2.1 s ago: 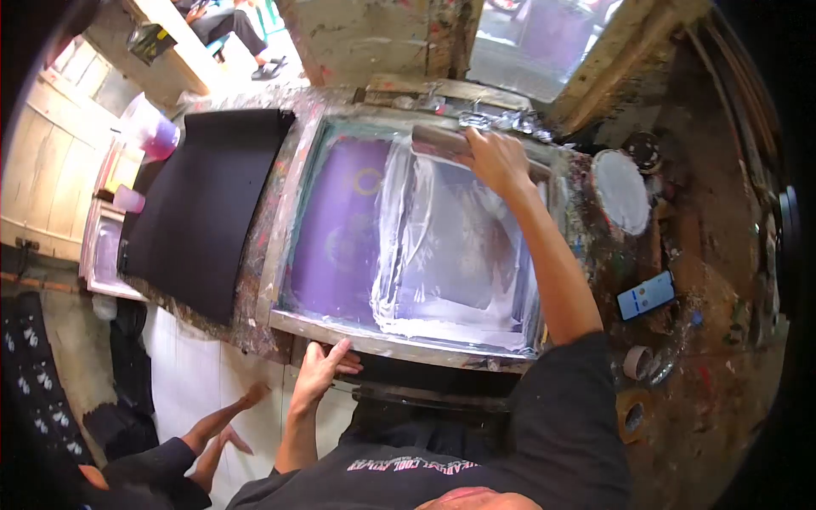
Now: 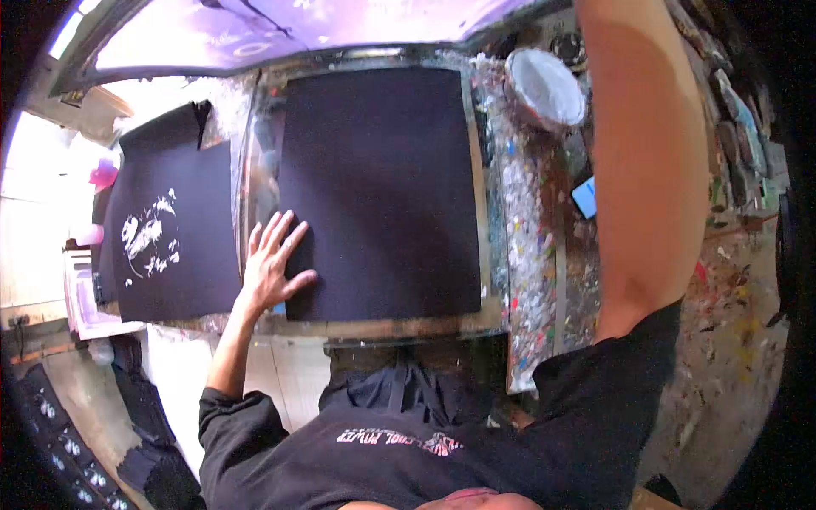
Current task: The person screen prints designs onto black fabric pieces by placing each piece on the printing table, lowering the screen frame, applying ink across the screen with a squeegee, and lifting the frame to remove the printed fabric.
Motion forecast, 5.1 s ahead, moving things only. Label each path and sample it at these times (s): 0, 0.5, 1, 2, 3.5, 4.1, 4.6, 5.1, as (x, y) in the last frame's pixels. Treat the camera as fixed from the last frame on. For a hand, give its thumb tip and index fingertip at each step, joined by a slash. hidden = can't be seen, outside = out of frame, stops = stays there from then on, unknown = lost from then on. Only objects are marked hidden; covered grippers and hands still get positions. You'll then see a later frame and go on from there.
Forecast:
wooden screen printing frame with purple mesh: hidden outside (327, 185) (326, 169) (258, 2) outside hidden hidden
wooden squeegee: hidden hidden (385, 226) (374, 65) outside hidden hidden hidden
black fabric piece: (380, 198) (380, 198) (380, 198) hidden (384, 187) (162, 239) (153, 229) (153, 229)

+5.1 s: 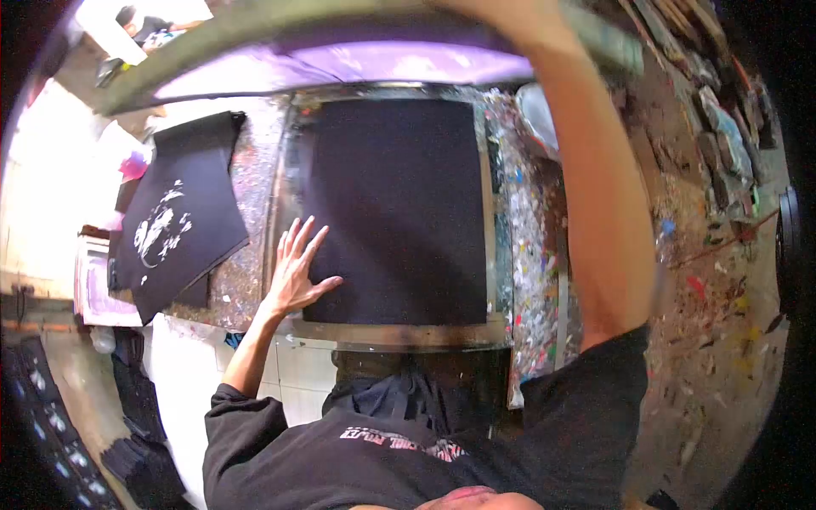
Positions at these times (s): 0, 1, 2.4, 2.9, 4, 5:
wooden screen printing frame with purple mesh: hidden (353, 194) (290, 86) (338, 5) (330, 8) (324, 7)
wooden squeegee: hidden (398, 132) (376, 7) hidden hidden outside
black fabric piece: (398, 214) (398, 214) (398, 214) (378, 245) (158, 240) (167, 250)

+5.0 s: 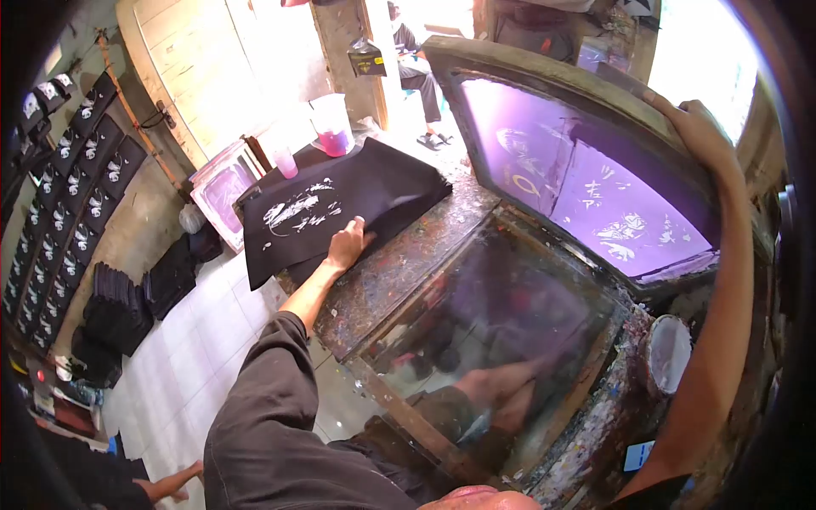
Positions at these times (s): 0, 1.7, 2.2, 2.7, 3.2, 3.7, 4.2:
wooden screen printing frame with purple mesh: (580, 172) hidden hidden (622, 230) (529, 307) (473, 313) (489, 314)
wooden squeegee: (644, 93) hidden hidden hidden (550, 366) (525, 364) (548, 322)

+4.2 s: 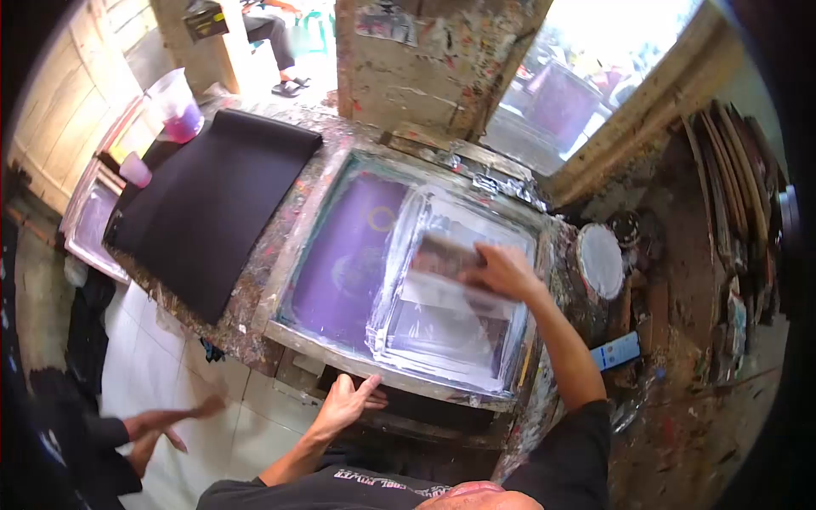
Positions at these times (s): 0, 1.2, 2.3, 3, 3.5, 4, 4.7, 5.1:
wooden screen printing frame with purple mesh: (408, 274) (426, 285) (546, 143) (524, 231) (501, 297) (421, 283) (415, 271) (430, 280)
wooden squeegee: (474, 265) (451, 368) (630, 101) (601, 204) (563, 283) (447, 332) (487, 197) (454, 356)
black fabric piece: hidden hidden (379, 258) (205, 210) stops
left hand: (378, 375)/(377, 385) (375, 375)/(372, 387) (263, 180)/(260, 169) unknown
right hand: (466, 275)/(482, 258) (449, 367)/(450, 363) (607, 84)/(630, 121) unknown

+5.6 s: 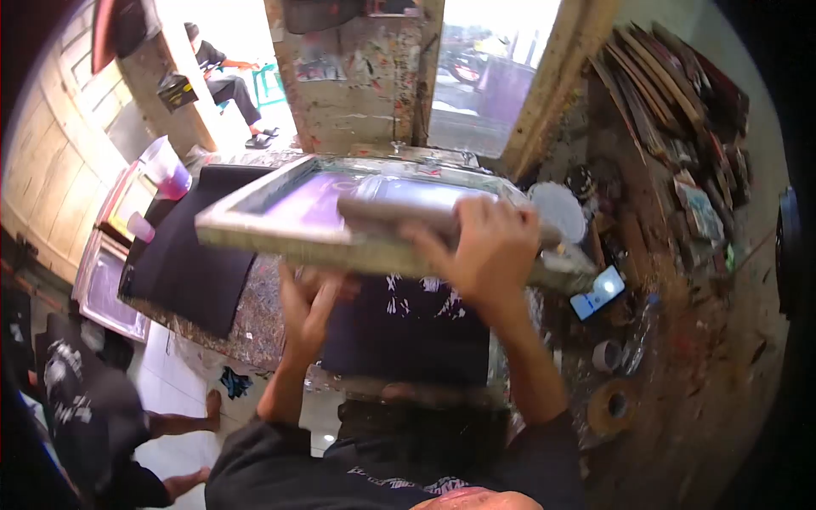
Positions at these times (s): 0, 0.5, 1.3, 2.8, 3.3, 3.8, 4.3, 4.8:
wooden screen printing frame with purple mesh: (389, 217) (402, 113) (400, 118) (379, 261) (382, 260) (396, 268) (395, 147) (408, 97)
wooden squeegee: (446, 222) (441, 48) hidden (428, 213) (429, 197) (428, 327) (462, 95) (451, 32)
black fabric piece: (408, 325) (411, 277) (209, 256) stops
left hand: (336, 275)/(324, 257) (368, 181)/(363, 170) (249, 321)/(228, 310) (357, 348)/(356, 355) (358, 346)/(361, 354) (358, 346)/(356, 356) (527, 291)/(531, 270) (385, 206)/(384, 190)
right hand: (410, 234)/(462, 218) (431, 55)/(485, 69) (436, 36)/(479, 54) (417, 224)/(428, 212) (414, 206)/(430, 193) (422, 331)/(430, 321) (427, 102)/(484, 99) (431, 37)/(481, 54)

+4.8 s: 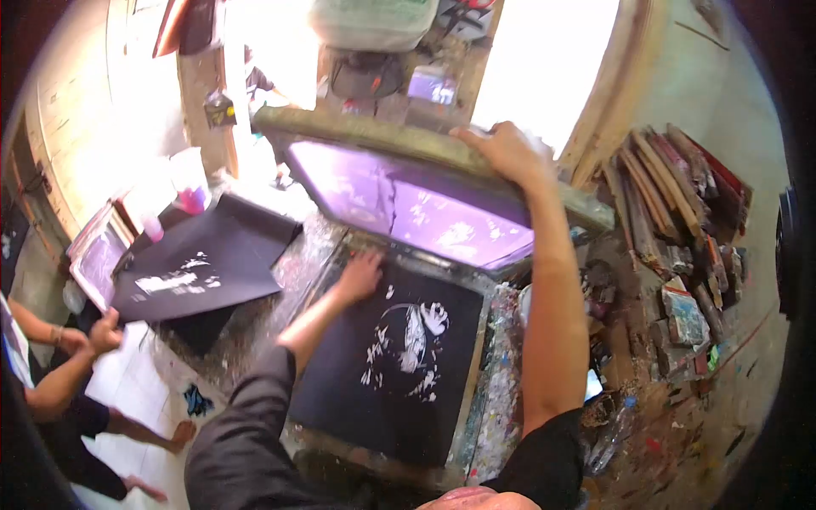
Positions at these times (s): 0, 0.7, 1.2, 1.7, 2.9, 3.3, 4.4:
wooden screen printing frame with purple mesh: (421, 189) (407, 191) (411, 205) (418, 226) (380, 340) (378, 340) (376, 178)
wooden squeegee: (472, 133) hidden hidden hidden (407, 368) (400, 402) hidden
black fabric piece: (393, 357) (207, 289) stops
left hand: (383, 282)/(385, 266) (124, 324)/(121, 328) unknown
right hand: (452, 136)/(496, 157) (473, 123)/(512, 125) unknown

